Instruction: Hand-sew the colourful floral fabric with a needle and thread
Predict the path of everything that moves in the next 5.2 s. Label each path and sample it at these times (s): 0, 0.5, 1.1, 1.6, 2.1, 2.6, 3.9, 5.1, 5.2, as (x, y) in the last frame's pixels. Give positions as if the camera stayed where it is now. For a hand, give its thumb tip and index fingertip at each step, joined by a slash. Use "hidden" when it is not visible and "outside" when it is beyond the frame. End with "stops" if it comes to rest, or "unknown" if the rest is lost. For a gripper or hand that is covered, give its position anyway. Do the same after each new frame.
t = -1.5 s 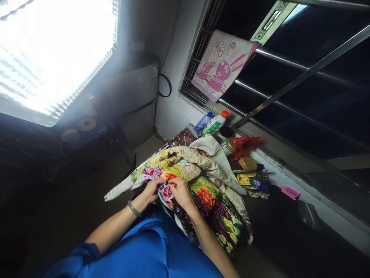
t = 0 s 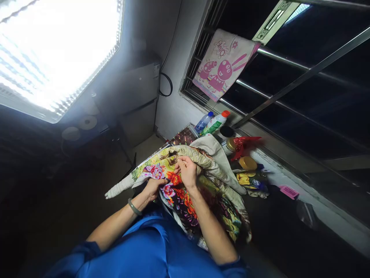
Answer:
sewing needle with thread: (177, 158) (169, 180) (168, 179) (168, 179) (168, 181) (168, 179) (168, 175) (170, 179) (170, 179)
right hand: (177, 158)/(177, 160) (171, 181)/(165, 182) (171, 181)/(166, 184) (170, 181)/(166, 185) (169, 182)/(166, 182) (169, 181)/(166, 183) (171, 175)/(169, 176) (170, 180)/(167, 181) (170, 181)/(167, 181)

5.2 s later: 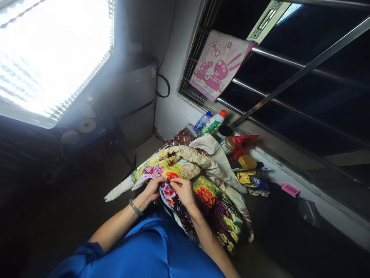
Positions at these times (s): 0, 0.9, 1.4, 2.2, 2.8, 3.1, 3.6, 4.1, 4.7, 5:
sewing needle with thread: (170, 181) (165, 177) (173, 166) (168, 182) (166, 182) (166, 184) (164, 184) (165, 182) (166, 177) (170, 169)
right hand: (170, 182)/(167, 183) (166, 176)/(164, 179) (173, 168)/(170, 169) (167, 182)/(166, 186) (166, 181)/(166, 185) (165, 181)/(167, 186) (165, 182)/(165, 187) (166, 181)/(164, 183) (166, 177)/(166, 178) (169, 167)/(169, 169)

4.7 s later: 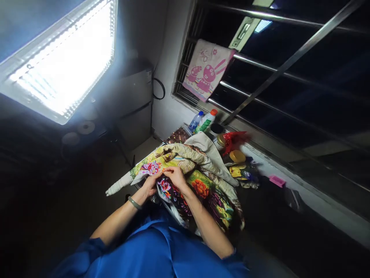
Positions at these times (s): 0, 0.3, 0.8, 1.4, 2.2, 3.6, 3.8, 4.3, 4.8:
sewing needle with thread: (162, 171) (166, 164) (171, 161) (170, 163) (167, 172) (164, 176) (163, 175) (162, 171) (167, 163)
right hand: (163, 171)/(163, 172) (165, 163)/(165, 164) (170, 161)/(172, 162) (169, 162)/(171, 164) (168, 172)/(166, 175) (165, 177)/(162, 179) (164, 176)/(162, 178) (165, 173)/(161, 173) (167, 163)/(166, 166)

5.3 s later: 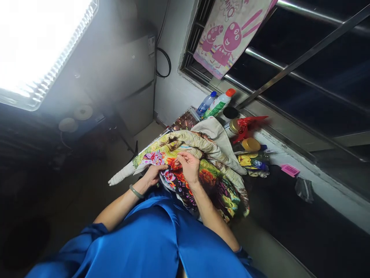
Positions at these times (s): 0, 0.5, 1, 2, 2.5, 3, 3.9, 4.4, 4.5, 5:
sewing needle with thread: (177, 154) (178, 157) (170, 167) (168, 167) (170, 161) stops
right hand: (176, 154)/(176, 155) (177, 156)/(177, 158) (171, 168)/(168, 170) (169, 167)/(167, 170) (167, 161)/(170, 161) (167, 158)/(170, 159) (167, 157)/(171, 160) (166, 159)/(171, 159) stops

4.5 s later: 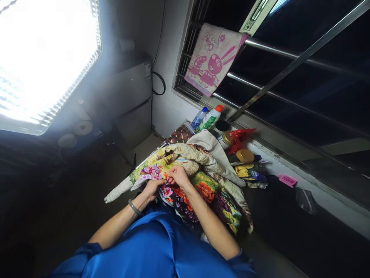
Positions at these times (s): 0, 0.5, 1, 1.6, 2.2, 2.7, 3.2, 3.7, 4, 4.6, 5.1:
sewing needle with thread: (166, 173) (167, 174) (167, 174) (168, 177) (166, 180) (163, 190) (169, 179) stops
right hand: (165, 174)/(169, 173) (164, 174)/(169, 174) (165, 175)/(169, 175) (168, 180)/(166, 182) (168, 185)/(163, 187) (168, 192)/(161, 193) (171, 178)/(167, 180) (169, 178)/(167, 181) stops

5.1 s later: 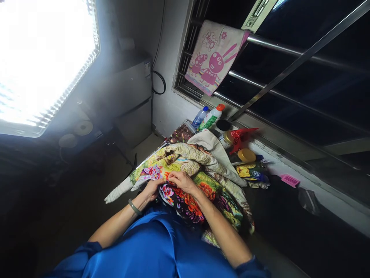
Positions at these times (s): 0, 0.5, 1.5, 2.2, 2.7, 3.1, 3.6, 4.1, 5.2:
sewing needle with thread: (167, 179) (167, 180) hidden (168, 181) (169, 182) (167, 181) (163, 185) (164, 185) (173, 171)
left hand: (168, 180)/(165, 176) (167, 181)/(165, 177) (165, 179)/(158, 181) (168, 180)/(163, 177) (169, 181)/(163, 177) (169, 179)/(163, 176) stops

